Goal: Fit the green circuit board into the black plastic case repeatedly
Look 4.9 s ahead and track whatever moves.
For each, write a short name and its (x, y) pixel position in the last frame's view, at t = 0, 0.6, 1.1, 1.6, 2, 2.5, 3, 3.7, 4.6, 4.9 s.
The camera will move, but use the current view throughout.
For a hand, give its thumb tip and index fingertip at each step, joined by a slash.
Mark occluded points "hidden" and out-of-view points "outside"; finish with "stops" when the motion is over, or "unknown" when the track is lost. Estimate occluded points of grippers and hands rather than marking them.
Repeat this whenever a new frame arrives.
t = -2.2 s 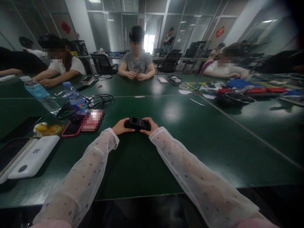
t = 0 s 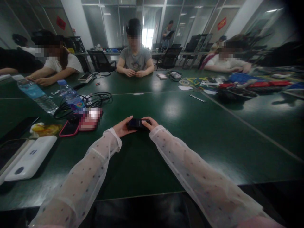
black plastic case: (138, 124) (138, 124) (148, 113) (153, 115) stops
green circuit board: hidden hidden (138, 124) (138, 124) (138, 124) (132, 123) stops
left hand: (133, 116)/(134, 119) (131, 114)/(134, 121) (130, 116)/(135, 120) (130, 116)/(136, 120) (131, 119)/(136, 120) stops
right hand: (141, 122)/(141, 120) (137, 130)/(139, 120) (148, 116)/(150, 110) (152, 118)/(156, 111) stops

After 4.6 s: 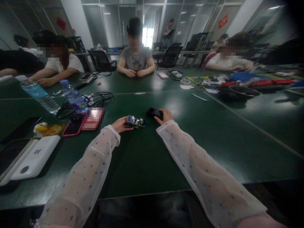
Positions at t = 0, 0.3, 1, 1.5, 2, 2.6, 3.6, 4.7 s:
black plastic case: (155, 114) (154, 114) (153, 114) (140, 120) (138, 122) stops
right hand: (156, 118)/(158, 111) (155, 118)/(158, 111) (154, 119)/(156, 111) (143, 125)/(143, 115) (142, 129)/(140, 118) stops

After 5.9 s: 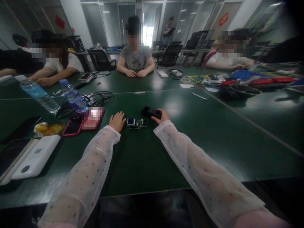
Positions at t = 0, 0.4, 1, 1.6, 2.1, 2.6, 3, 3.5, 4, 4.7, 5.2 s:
black plastic case: (152, 113) (151, 113) (151, 113) (146, 112) (139, 123) (137, 125) (137, 125) (137, 125) (137, 124) (142, 115) (154, 112)
left hand: (125, 119)/(124, 114) (124, 119)/(124, 114) (125, 119)/(125, 114) (124, 119)/(124, 114) (124, 119)/(125, 114) (131, 116)/(134, 121) stops
right hand: (152, 117)/(156, 110) (152, 118)/(156, 110) (152, 118)/(156, 110) (147, 119)/(151, 109) (141, 129)/(141, 118) (141, 131)/(139, 120) (142, 131)/(140, 120) (142, 131)/(140, 120) (142, 130)/(140, 119) (144, 121)/(147, 113) (155, 117)/(159, 110)

